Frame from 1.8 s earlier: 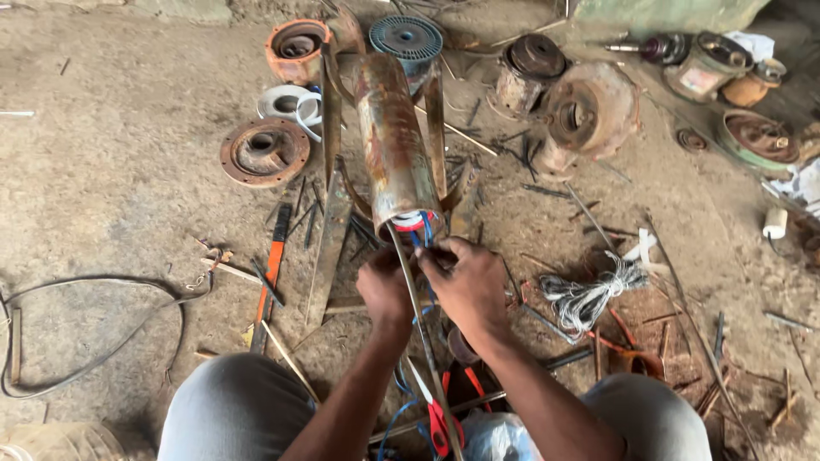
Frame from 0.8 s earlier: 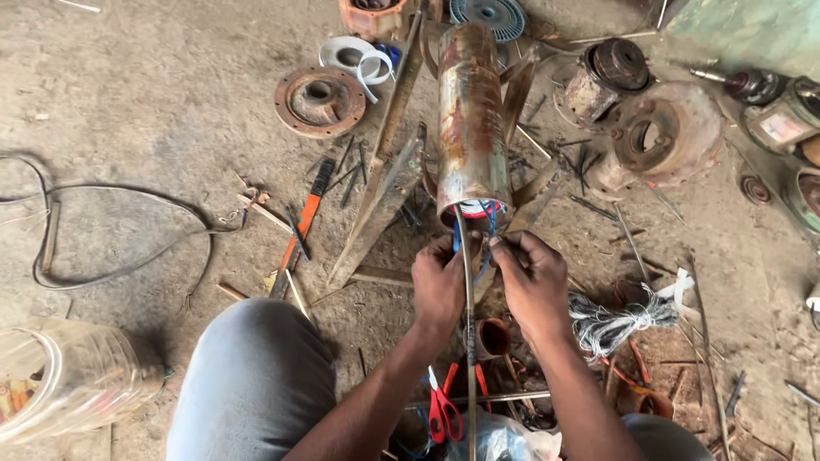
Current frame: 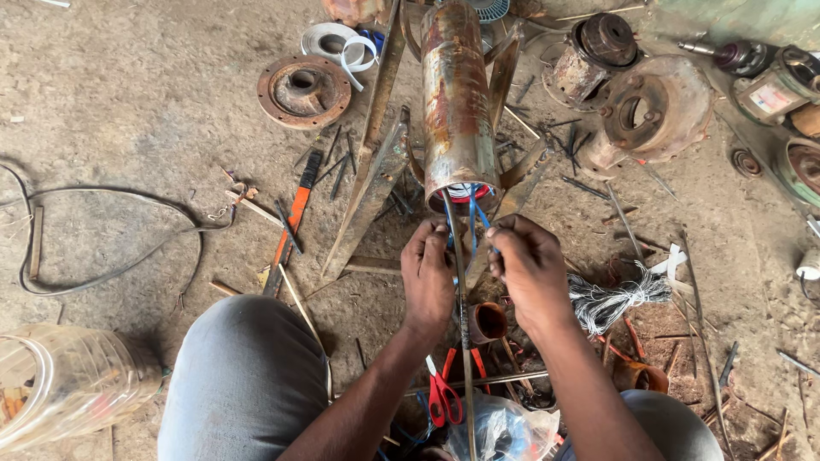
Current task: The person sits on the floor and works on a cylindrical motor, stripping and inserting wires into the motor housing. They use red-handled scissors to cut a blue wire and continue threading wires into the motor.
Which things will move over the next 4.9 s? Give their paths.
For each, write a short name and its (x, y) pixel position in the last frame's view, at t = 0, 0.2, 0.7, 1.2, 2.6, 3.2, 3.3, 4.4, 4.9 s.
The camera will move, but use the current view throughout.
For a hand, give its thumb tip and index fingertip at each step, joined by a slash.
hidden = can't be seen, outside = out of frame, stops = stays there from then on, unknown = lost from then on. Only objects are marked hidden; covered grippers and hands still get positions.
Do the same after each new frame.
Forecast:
blue wire: (484, 220) (505, 218) (501, 232) (499, 226) (469, 229) (545, 233) (544, 237) (498, 229) (473, 220)
left hand: (435, 223)/(456, 237) (441, 221)/(451, 232) (443, 213)/(449, 218) (449, 230)/(454, 235) (465, 224)/(466, 233) (473, 232)/(451, 233) (481, 237)/(456, 234) (442, 230)/(442, 240) (450, 235)/(456, 243)
right hand: (492, 235)/(490, 242) (513, 236)/(511, 241) (513, 248)/(508, 255) (509, 242)/(507, 249) (476, 241)/(465, 243) (566, 252)/(554, 256) (573, 258)/(561, 262) (509, 250)/(496, 258) (485, 227)/(490, 219)

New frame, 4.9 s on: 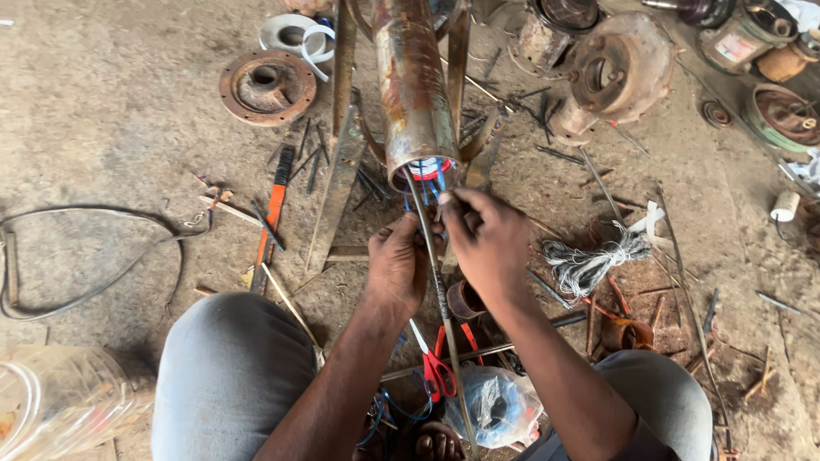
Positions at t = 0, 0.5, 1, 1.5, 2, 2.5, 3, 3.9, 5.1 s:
blue wire: (439, 192) (447, 202) (433, 224) (436, 213) (428, 211) (437, 224) (450, 216) (477, 244) (436, 239)
left hand: (420, 210)/(427, 217) (416, 208)/(422, 217) (416, 195)/(426, 202) (411, 198)/(418, 208) (413, 198)/(421, 205) (412, 194)/(422, 203) (411, 194)/(423, 205) (425, 207)/(428, 216) (438, 251)/(439, 248)
right hand: (450, 197)/(455, 189) (441, 227)/(443, 226) (438, 240)/(440, 242) (414, 249)/(416, 236) (446, 210)/(442, 206) (462, 210)/(460, 228) (454, 234)/(454, 234) (508, 283)/(510, 303) (461, 288)/(459, 260)

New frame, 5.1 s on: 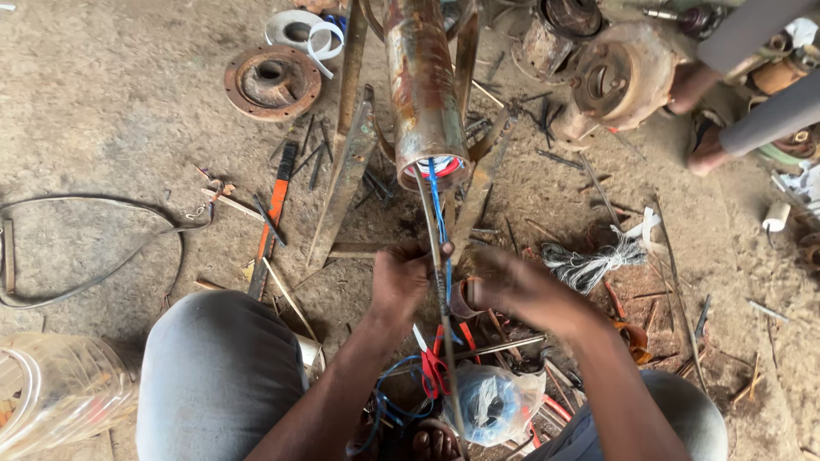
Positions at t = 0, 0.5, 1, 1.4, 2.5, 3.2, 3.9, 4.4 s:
blue wire: (442, 237) (457, 208) (457, 213) (463, 237) (451, 258) (456, 266) (453, 268) (438, 272)
rusty cylindrical motor: (422, 85) (422, 85) (428, 77) (431, 72) (429, 71) (434, 71) (428, 70) (423, 70)
left hand: (444, 249)/(444, 246) (412, 208)/(393, 182) (393, 162)/(421, 108) (415, 171)/(446, 132) (437, 171)/(464, 124) (441, 171)/(480, 123) (431, 166)/(464, 136) (420, 141)/(451, 127)
right hand: (467, 285)/(465, 258) (451, 208)/(439, 222) (446, 200)/(434, 200) (477, 166)/(468, 189) (474, 196)/(463, 208) (477, 200)/(472, 216) (480, 201)/(472, 217) (469, 204)/(460, 220)

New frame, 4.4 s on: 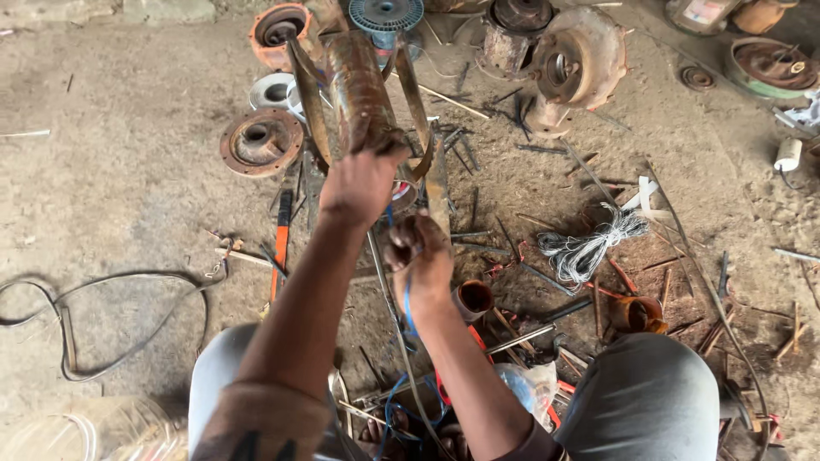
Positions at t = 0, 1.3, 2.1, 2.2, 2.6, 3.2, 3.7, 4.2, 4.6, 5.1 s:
blue wire: (409, 282) (414, 274) (403, 281) (411, 285) (411, 287) (400, 305) (407, 241) (404, 228) (406, 222) (406, 218)
left hand: (376, 167)/(402, 148) (375, 171)/(407, 158) (377, 177)/(408, 161) (370, 184)/(410, 155) (354, 185)/(398, 142) (379, 200)/(387, 166) (391, 233)/(401, 239) (406, 225)/(413, 228) stops
right hand: (424, 214)/(419, 231) (428, 230)/(423, 248) (427, 224)/(420, 243) (436, 224)/(431, 248) (429, 231)/(428, 252) (430, 236)/(424, 235) (412, 263)/(407, 253) (469, 259)/(466, 247) (419, 245)/(426, 226) (434, 249)/(426, 237)

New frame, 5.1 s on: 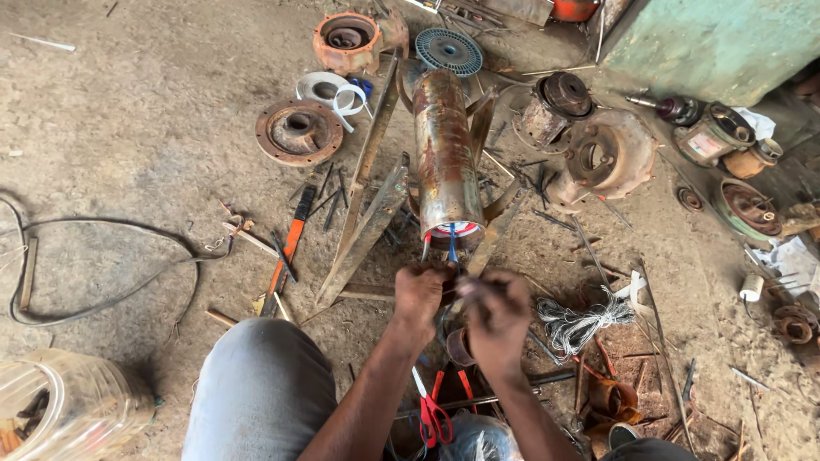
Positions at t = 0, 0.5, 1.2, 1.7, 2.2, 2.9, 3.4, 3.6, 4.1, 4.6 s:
blue wire: (452, 256) (453, 258) (461, 252) (470, 254) (464, 245) (464, 242) (453, 261) (457, 246) (468, 251) (467, 248)
left hand: (454, 263)/(457, 271) (458, 274)/(457, 274) (455, 279)/(451, 278) (468, 272)/(466, 274) (460, 272)/(467, 289) (458, 267)/(464, 256) (462, 249)/(466, 265) (464, 257)/(446, 243) (461, 269)/(454, 273) (465, 267)/(461, 274)
right hand: (474, 294)/(470, 281) (462, 264)/(462, 255) (458, 260)/(462, 248) (488, 249)/(483, 240) (485, 222)/(482, 216) (448, 256)/(457, 239) (481, 267)/(467, 270) (481, 273)/(471, 272) (483, 255)/(481, 271) (477, 329)/(490, 358)

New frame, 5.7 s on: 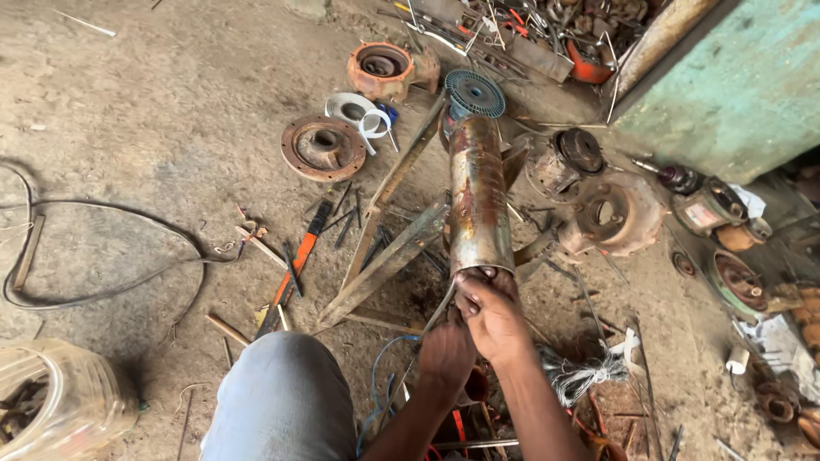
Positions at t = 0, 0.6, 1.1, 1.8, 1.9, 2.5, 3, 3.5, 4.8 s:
blue wire: (391, 352) (481, 324) (393, 358) (478, 292) (478, 291) (399, 369) (472, 284) (472, 284) (393, 380)
left hand: (468, 330)/(461, 338) (479, 327)/(477, 325) (471, 328)/(467, 332) (479, 318)/(469, 314) (476, 316)/(464, 322) (472, 336)/(461, 314) (465, 351)/(461, 337) (472, 330)/(470, 336) (460, 328)/(454, 315)
right hand: (464, 282)/(471, 273) (474, 293)/(471, 297) (471, 269)/(466, 278) (503, 294)/(508, 278) (502, 290)/(502, 281) (468, 283)/(468, 277) (487, 297)/(482, 300) (469, 296)/(461, 312) (453, 286)/(469, 277)

